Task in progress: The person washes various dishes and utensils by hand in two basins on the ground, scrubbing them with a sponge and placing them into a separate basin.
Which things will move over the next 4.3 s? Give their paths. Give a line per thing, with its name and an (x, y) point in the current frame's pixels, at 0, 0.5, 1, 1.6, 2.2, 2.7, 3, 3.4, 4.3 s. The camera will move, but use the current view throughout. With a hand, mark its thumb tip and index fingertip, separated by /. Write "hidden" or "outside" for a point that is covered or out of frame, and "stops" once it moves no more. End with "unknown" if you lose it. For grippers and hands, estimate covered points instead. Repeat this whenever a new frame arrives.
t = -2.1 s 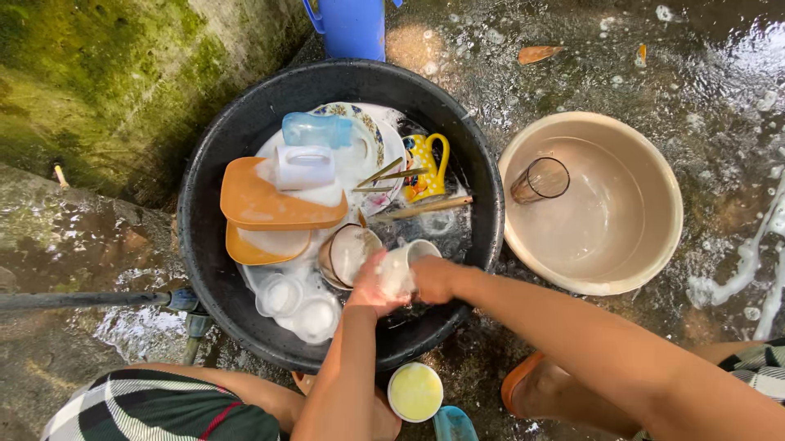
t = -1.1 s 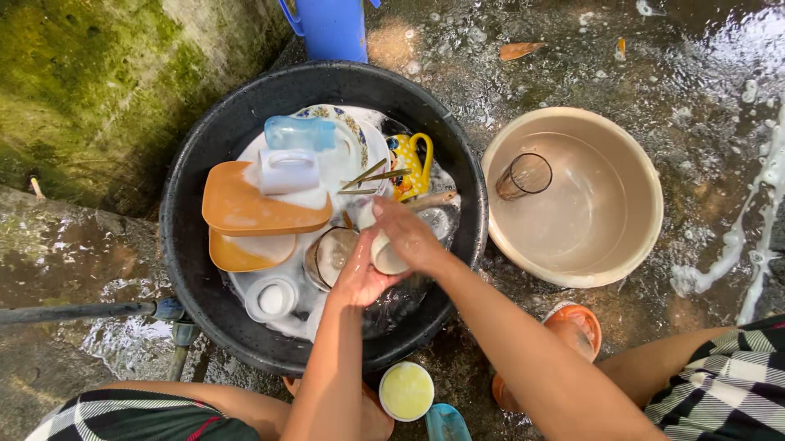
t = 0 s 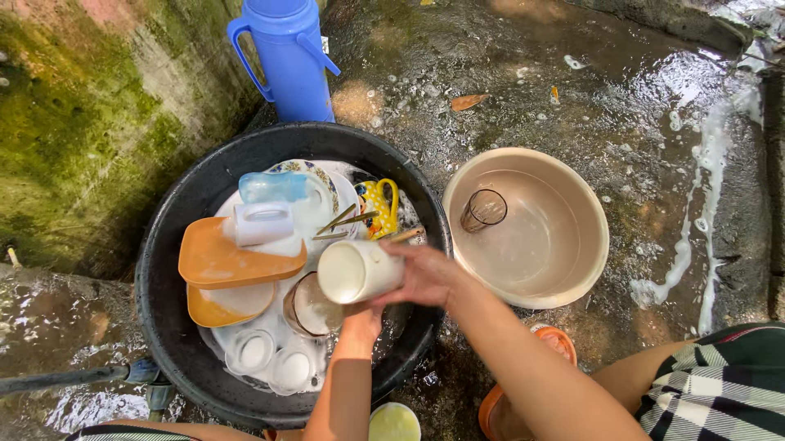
cream white cup: (359, 271) (519, 246) (503, 244) stops
yellow polka-dot mug: (379, 208) (379, 208) (379, 208) (379, 208) (377, 257) (372, 303) (384, 278) (395, 304) (389, 279)
left hand: (369, 273)/(373, 263) (389, 292)/(393, 286) (384, 295)/(384, 291) (381, 310)/(375, 297) (367, 294)/(356, 292) (346, 323)/(330, 307) (357, 292)/(367, 294) (364, 288)/(369, 293) (360, 267)/(374, 263)
right hand: (388, 240)/(369, 244) (516, 236)/(526, 227) (489, 256)/(493, 244) (394, 228)/(390, 208) (364, 220)/(373, 213) (379, 275)/(384, 288) (366, 304)/(376, 290) (364, 284)/(377, 281) (380, 311)/(385, 307)

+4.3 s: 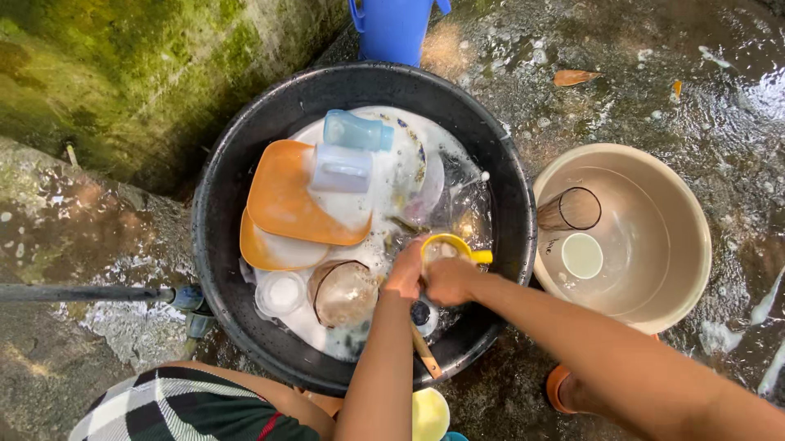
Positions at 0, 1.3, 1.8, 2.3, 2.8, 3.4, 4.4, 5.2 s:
yellow polka-dot mug: (446, 256) (442, 270) (447, 259) (462, 277) (455, 284) (548, 223) (634, 195) (628, 204)
bluish-white mug with lettering: (341, 169) (341, 169) (341, 169) (341, 169) (341, 169) (341, 169) (344, 156) (409, 201)
left hand: (421, 237)/(435, 236) (414, 253)/(425, 256) (416, 243)/(445, 247) (430, 257)/(457, 261) (430, 269)/(451, 264) (453, 235)/(453, 225) (366, 176)/(362, 155) (404, 170)/(383, 175)
right hand: (431, 287)/(435, 283) (416, 242)/(433, 236) (423, 283)/(430, 281) (429, 288)/(437, 280) (448, 280)/(466, 280) (580, 179)/(571, 200) (597, 183)/(623, 165) (429, 166)/(413, 169)

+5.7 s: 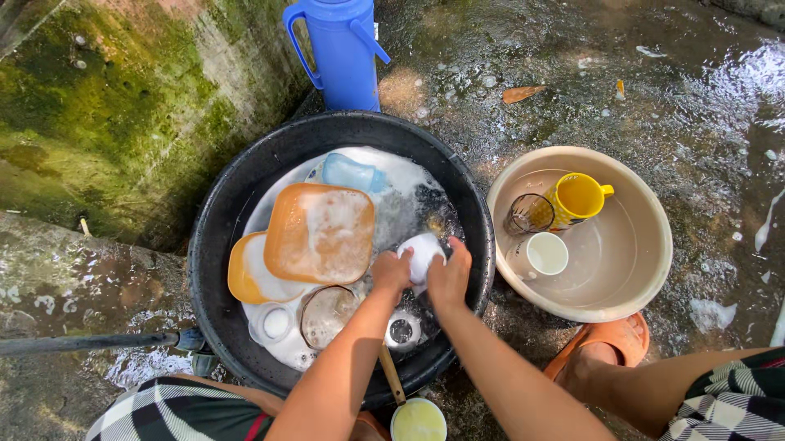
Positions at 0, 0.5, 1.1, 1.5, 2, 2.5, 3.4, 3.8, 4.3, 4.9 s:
bluish-white mug with lettering: (421, 257) (420, 254) (415, 263) (413, 262) (410, 272) (413, 279) (432, 287) (403, 273) (404, 267) (518, 260)
left hand: (409, 247)/(408, 261) (399, 257)/(405, 269) (381, 251)/(411, 253) (385, 253)/(407, 256) (384, 254)/(403, 258) (380, 265)/(404, 264) (399, 285)/(421, 292) (378, 257)/(400, 258) (372, 263)/(390, 263) (420, 258)/(427, 251)
right hand: (436, 255)/(449, 242) (427, 267)/(426, 279) (392, 281)/(394, 273) (405, 290)/(403, 280) (410, 295)/(403, 280) (397, 264)/(401, 267) (409, 261)/(430, 261) (405, 299)/(408, 291) (401, 265)/(401, 265) (496, 222)/(522, 228)

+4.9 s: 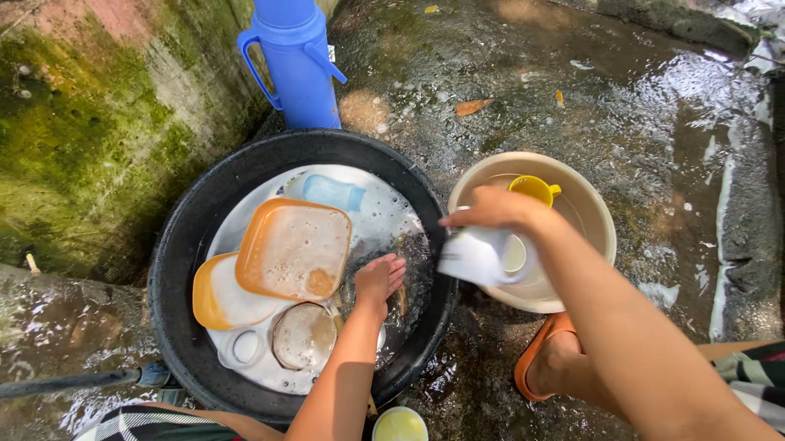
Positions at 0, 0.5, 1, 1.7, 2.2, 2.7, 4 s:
bluish-white mug with lettering: (475, 255) (556, 233) (538, 235) stops
brown glass mug: (304, 337) (304, 337) (304, 337) (314, 324) (316, 280) (378, 259) (382, 263)
left hand: (386, 263)/(394, 256) (394, 277)/(397, 278) (326, 280)/(328, 270) (286, 310)/(285, 303) (303, 273)/(297, 261) (367, 270)/(353, 251) (360, 256)/(369, 256)
right hand: (452, 221)/(478, 225) (534, 225)/(554, 240) (509, 222)/(533, 196) (391, 275)/(393, 271) (318, 247)/(314, 256) (396, 270)/(392, 266) (414, 277)/(390, 272)

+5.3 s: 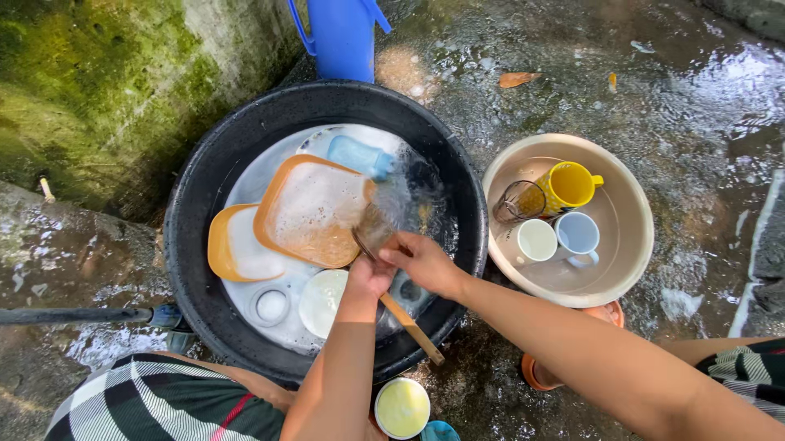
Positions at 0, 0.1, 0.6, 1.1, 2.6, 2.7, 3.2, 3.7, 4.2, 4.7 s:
brown glass mug: (377, 234) (377, 233) (580, 259) (574, 272) (556, 269) stops
white bowl with blue pattern: (326, 303) (326, 303) (326, 303) (347, 307) (408, 243) (412, 246) (394, 247) (392, 242) (394, 234) (388, 247)
left hand: (371, 238)/(382, 231) (378, 233)/(387, 225) (390, 224)/(397, 222) (359, 261)/(349, 263) (390, 230)/(395, 225) (392, 230)/(384, 229) (383, 237)/(369, 237) (379, 241)/(365, 235) (376, 235)/(361, 224) (366, 242)/(364, 224)
right hand: (384, 252)/(382, 248) (392, 233)/(390, 242) (562, 234)/(575, 243) (549, 275)/(556, 259) (396, 198)/(400, 213) (408, 206)/(413, 223) (387, 289)/(377, 275) (406, 279)/(392, 262) (388, 273)/(379, 254) (417, 279)/(384, 254)

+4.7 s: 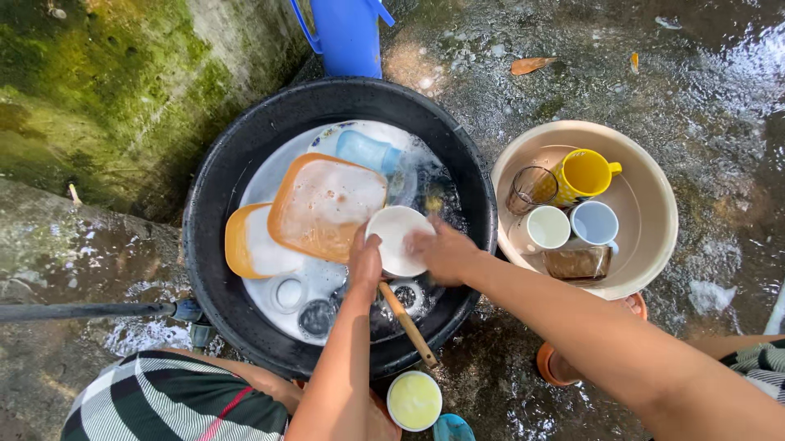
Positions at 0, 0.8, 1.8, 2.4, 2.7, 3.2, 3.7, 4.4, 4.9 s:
white bowl with blue pattern: (400, 241) (432, 243) (532, 235) (523, 230) stops
wooden-handled ladle: (405, 321) (405, 321) (405, 321) (405, 321) (409, 347) (408, 178) stops
clear plastic bottle cap: (290, 293) (290, 293) (290, 293) (290, 293) (300, 287) (316, 276) (332, 267) (372, 222) hidden
clear plastic bottle cap: (318, 317) (318, 317) (318, 317) (298, 323) (317, 315) (346, 302) (372, 291) (366, 268) hidden
left hand: (379, 236)/(376, 219) (401, 227)/(416, 223) (397, 247)/(401, 247) (315, 288)/(288, 292) (375, 295)/(368, 293) (376, 297)/(355, 291) (363, 268)/(370, 262) (388, 274)/(354, 262) (359, 276)/(350, 293)
right hand: (430, 274)/(397, 248) (459, 202)/(437, 213) (555, 208)/(556, 226) (426, 229)/(422, 211) (372, 292)/(360, 277) (410, 305)/(406, 292) (329, 255)/(316, 266) (371, 191)/(355, 220) (400, 292)/(390, 262)

